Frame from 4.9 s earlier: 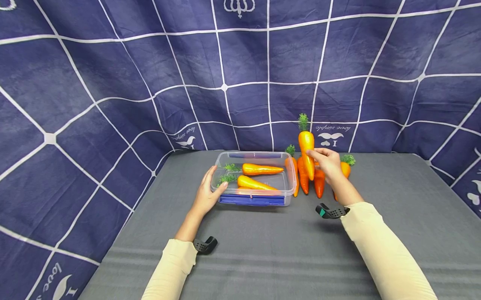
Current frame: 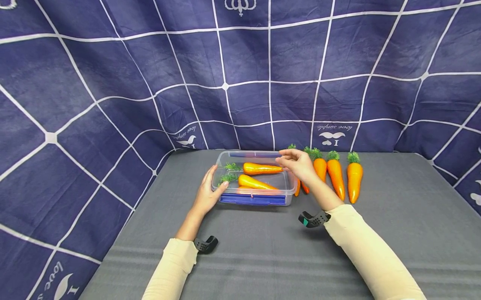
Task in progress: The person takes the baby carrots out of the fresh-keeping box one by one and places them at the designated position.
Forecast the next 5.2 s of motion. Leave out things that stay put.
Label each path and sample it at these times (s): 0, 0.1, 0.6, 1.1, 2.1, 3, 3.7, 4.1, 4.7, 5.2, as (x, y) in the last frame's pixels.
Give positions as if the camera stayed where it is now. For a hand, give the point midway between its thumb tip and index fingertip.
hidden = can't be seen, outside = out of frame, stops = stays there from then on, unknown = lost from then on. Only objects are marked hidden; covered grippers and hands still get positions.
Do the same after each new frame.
orange toy carrot: (255, 184) (255, 184) (255, 184) (255, 183) (254, 172) (271, 153) (300, 157) (314, 161) (337, 169) (361, 172)
right hand: (277, 157) (271, 158) (254, 172) (254, 186) (252, 174) (271, 154) (300, 158) (315, 162) (340, 168) (364, 174)

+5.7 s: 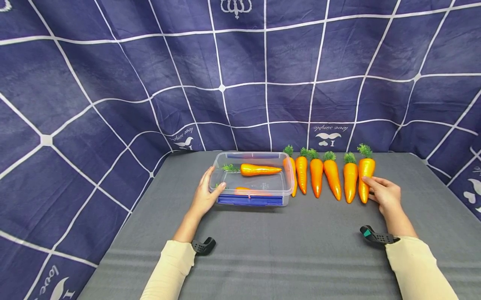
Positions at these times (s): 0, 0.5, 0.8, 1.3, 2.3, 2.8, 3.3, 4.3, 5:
right hand: (367, 178) (361, 182) (362, 180) (355, 168) (302, 156) (277, 159) (255, 170) (249, 191) (250, 194)

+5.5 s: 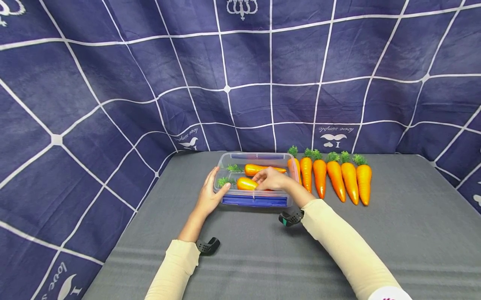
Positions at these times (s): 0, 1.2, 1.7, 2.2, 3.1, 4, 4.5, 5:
orange toy carrot: (254, 186) (278, 159) (302, 166) (312, 179) (310, 205) (303, 215) stops
right hand: (252, 188) (277, 155) (302, 161) (314, 175) (309, 200) (315, 188) (302, 171) (279, 162)

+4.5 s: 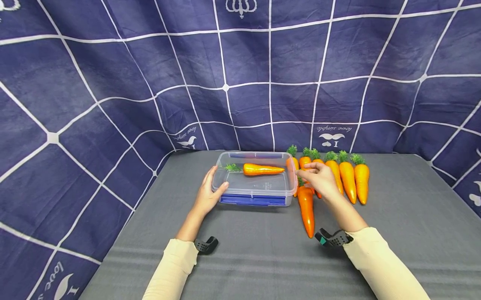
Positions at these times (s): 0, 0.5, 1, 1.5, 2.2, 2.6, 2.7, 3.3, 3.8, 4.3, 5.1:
orange toy carrot: (261, 169) (261, 169) (261, 169) (261, 169) (260, 174) (259, 175) (258, 174) (257, 162) (268, 158) (283, 165) (308, 182)
right hand: (300, 170) (278, 161) (261, 160) (255, 166) (258, 175) (257, 177) (256, 176) (254, 163) (265, 157) (282, 163) (309, 181)

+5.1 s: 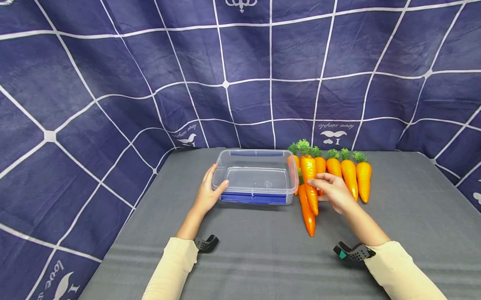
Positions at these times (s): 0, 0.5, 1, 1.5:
orange toy carrot: (310, 181) (322, 198) (322, 205) hidden
right hand: (310, 180) (322, 194) (322, 203) unknown

